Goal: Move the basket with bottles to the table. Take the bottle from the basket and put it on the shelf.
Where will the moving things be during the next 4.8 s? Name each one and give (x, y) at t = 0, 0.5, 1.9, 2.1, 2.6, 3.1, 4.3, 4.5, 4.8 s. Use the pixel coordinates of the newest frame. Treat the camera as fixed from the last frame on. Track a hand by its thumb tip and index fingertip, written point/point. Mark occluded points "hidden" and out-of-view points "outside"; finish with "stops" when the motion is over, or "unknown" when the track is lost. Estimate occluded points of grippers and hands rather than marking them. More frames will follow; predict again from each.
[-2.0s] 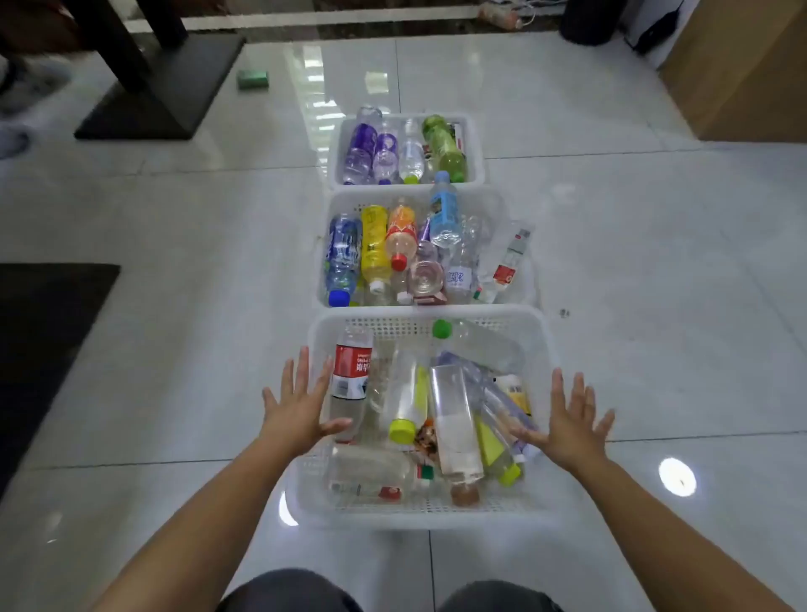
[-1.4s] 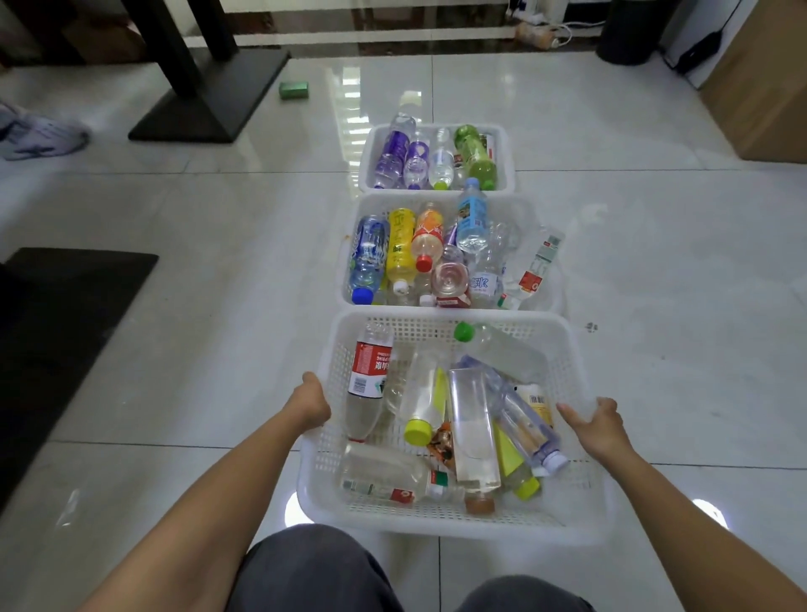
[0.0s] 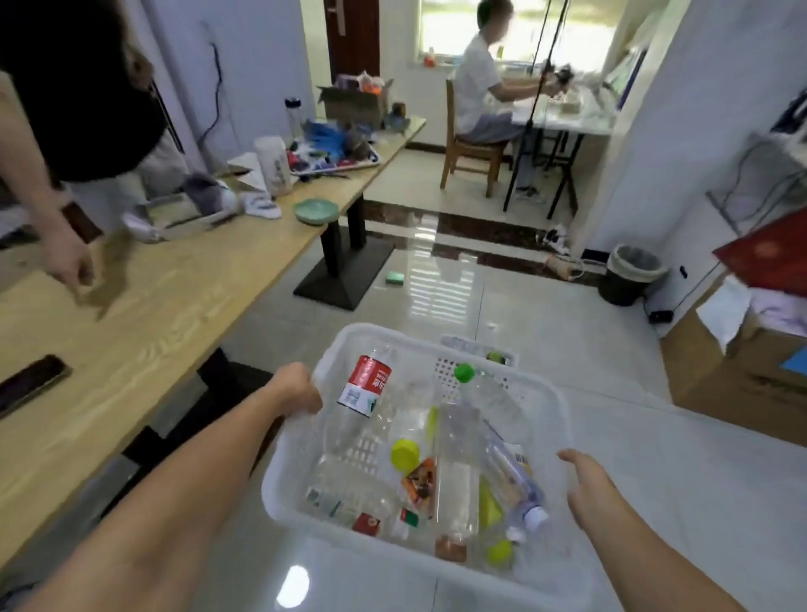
large white plastic basket: (429, 461) (272, 466) outside outside outside outside outside stops
jasmine tea bottle with lime cap: (414, 427) (246, 431) outside outside outside outside outside outside outside
bluish Ganten water bottle: (508, 473) (371, 474) outside outside outside outside outside outside outside
water bottle with red cap and label: (357, 399) (159, 419) outside outside outside outside outside stops
oolong tea bottle with brown cap: (456, 482) (293, 494) outside outside outside outside outside stops
clear bottle with green neck band: (359, 502) (165, 539) outside outside outside outside outside stops
jasmine tea bottle with lime cap: (490, 515) (334, 538) outside outside outside outside outside stops
left hand: (316, 412)/(309, 401) (122, 403)/(104, 402) outside outside outside outside outside outside outside

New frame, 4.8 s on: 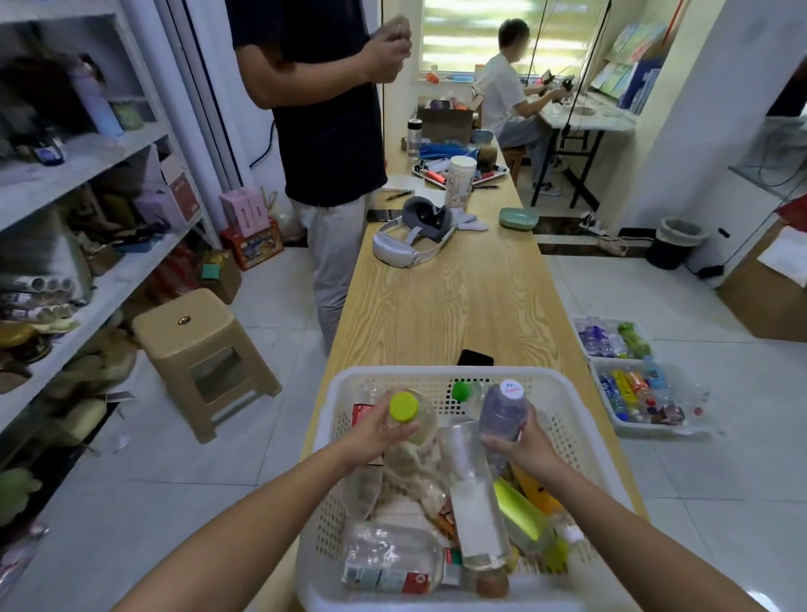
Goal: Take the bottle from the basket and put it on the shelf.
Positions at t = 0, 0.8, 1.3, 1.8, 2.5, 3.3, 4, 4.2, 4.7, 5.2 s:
jasmine tea bottle with lime cap: (410, 442) (401, 456) (411, 460) (398, 449) (455, 500) hidden hidden hidden hidden hidden
bluish Ganten water bottle: (502, 423) (498, 443) (501, 493) (501, 501) (585, 599) hidden hidden hidden hidden hidden
left hand: (419, 426)/(418, 393) (399, 394)/(405, 405) (443, 492)/(405, 444) (407, 461)/(394, 423) (460, 493)/(480, 493) unknown
right hand: (483, 441)/(505, 400) (482, 414)/(493, 441) (470, 507)/(511, 483) (481, 513)/(517, 508) (532, 611)/(566, 570) unknown

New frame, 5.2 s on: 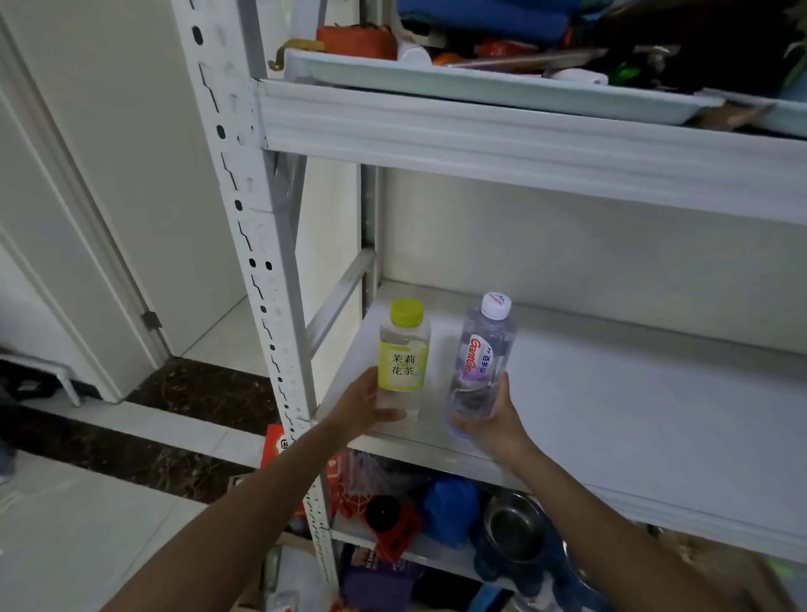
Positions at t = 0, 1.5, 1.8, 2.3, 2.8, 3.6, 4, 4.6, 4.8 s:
bluish Ganten water bottle: (480, 363) (460, 352) stops
left hand: (405, 418)/(395, 379) (352, 568)/(305, 483) outside unknown
right hand: (449, 426)/(473, 381) (475, 542)/(478, 445) outside/(356, 590) unknown

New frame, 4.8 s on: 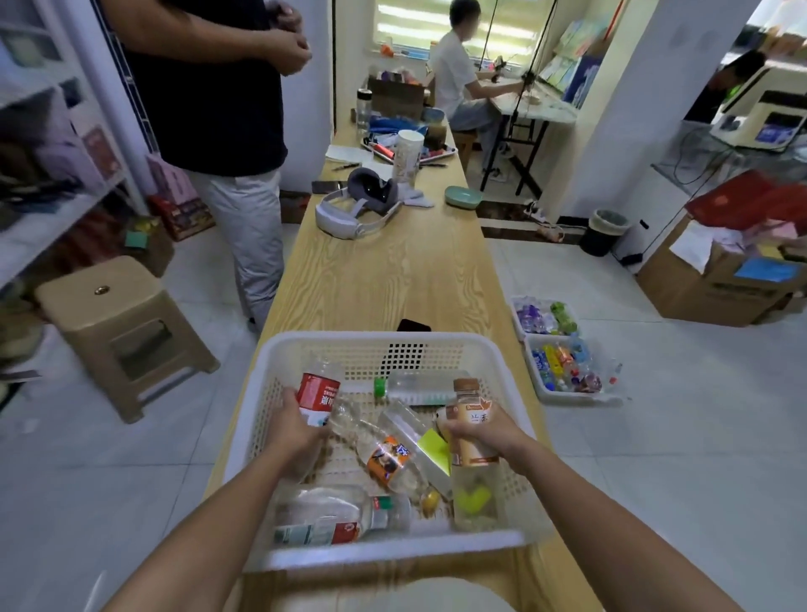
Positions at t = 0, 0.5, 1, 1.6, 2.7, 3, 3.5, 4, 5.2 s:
water bottle with red cap and label: (314, 406) (324, 404) (375, 396) (435, 462) hidden hidden hidden hidden hidden
oolong tea bottle with brown cap: (473, 448) (459, 453) (458, 455) (493, 549) hidden hidden hidden hidden hidden
left hand: (331, 431)/(301, 399) (324, 455)/(321, 429) (338, 388)/(367, 381) (400, 443)/(434, 472) unknown
right hand: (447, 434)/(455, 420) (450, 468)/(469, 433) (443, 451)/(448, 445) (491, 550)/(464, 515) unknown

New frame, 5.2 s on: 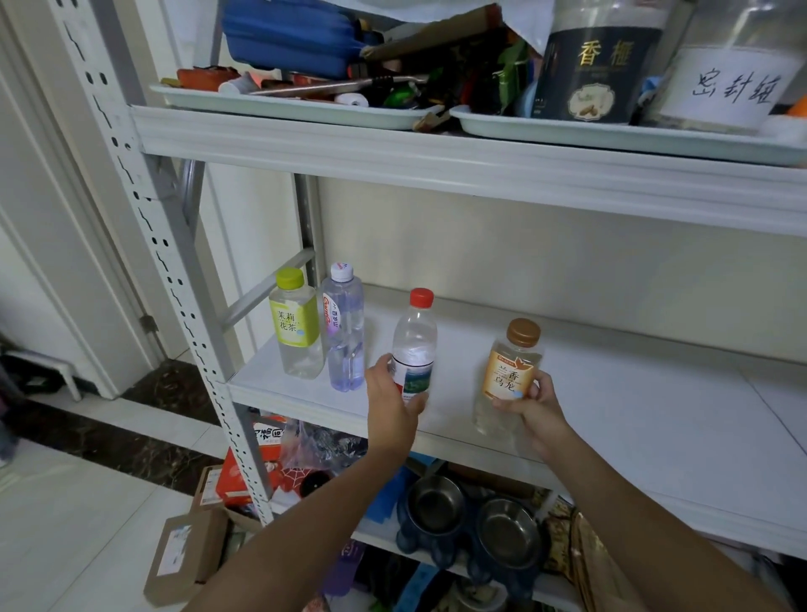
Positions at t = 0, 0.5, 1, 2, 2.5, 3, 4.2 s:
water bottle with red cap and label: (412, 353) (404, 357) (399, 350) (403, 338) (397, 335) (385, 336) (365, 448)
oolong tea bottle with brown cap: (508, 379) (506, 379) (505, 378) (488, 374) (462, 363) (441, 358) hidden
left hand: (426, 398)/(400, 355) (416, 395)/(381, 357) (416, 392)/(373, 357) (429, 380)/(390, 359) (411, 379)/(396, 358) (401, 380)/(385, 359) outside
right hand: (490, 407)/(513, 372) (487, 406)/(513, 374) (485, 403)/(515, 374) (460, 410)/(491, 381) (438, 395)/(462, 368) (413, 397)/(440, 368) outside

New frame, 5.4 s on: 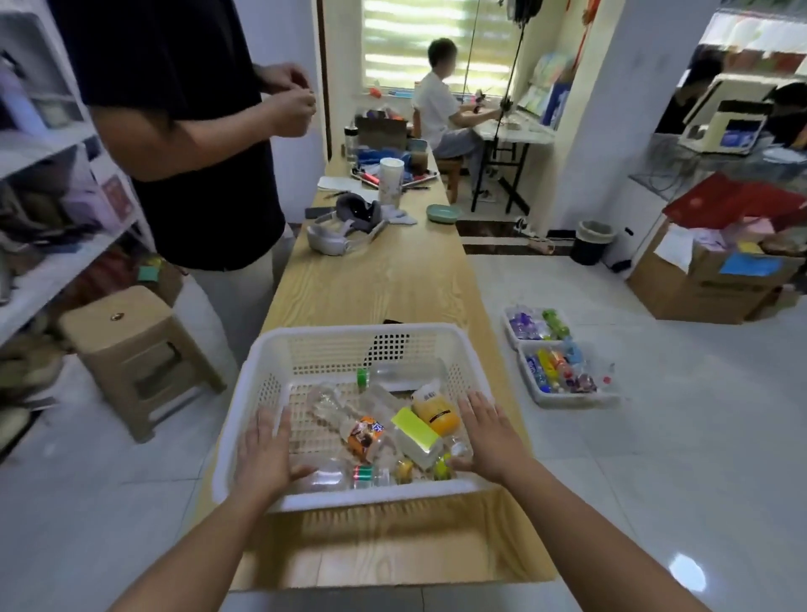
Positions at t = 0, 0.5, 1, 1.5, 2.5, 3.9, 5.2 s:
clear bottle with green neck band: (330, 474) (330, 474) (331, 471) (330, 476) (281, 392) (302, 402) outside
jasmine tea bottle with lime cap: (409, 432) (409, 432) (409, 432) (408, 439) (412, 442) (398, 423) outside
left hand: (317, 458)/(281, 398) (319, 467)/(306, 410) (325, 466)/(315, 436) (303, 486)/(314, 446) (307, 404)/(301, 398) (310, 430)/(314, 406) outside
right hand: (443, 455)/(463, 389) (454, 441)/(427, 397) (419, 419)/(370, 397) (409, 420)/(363, 414) (441, 474)/(416, 456) (370, 445)/(406, 411) outside

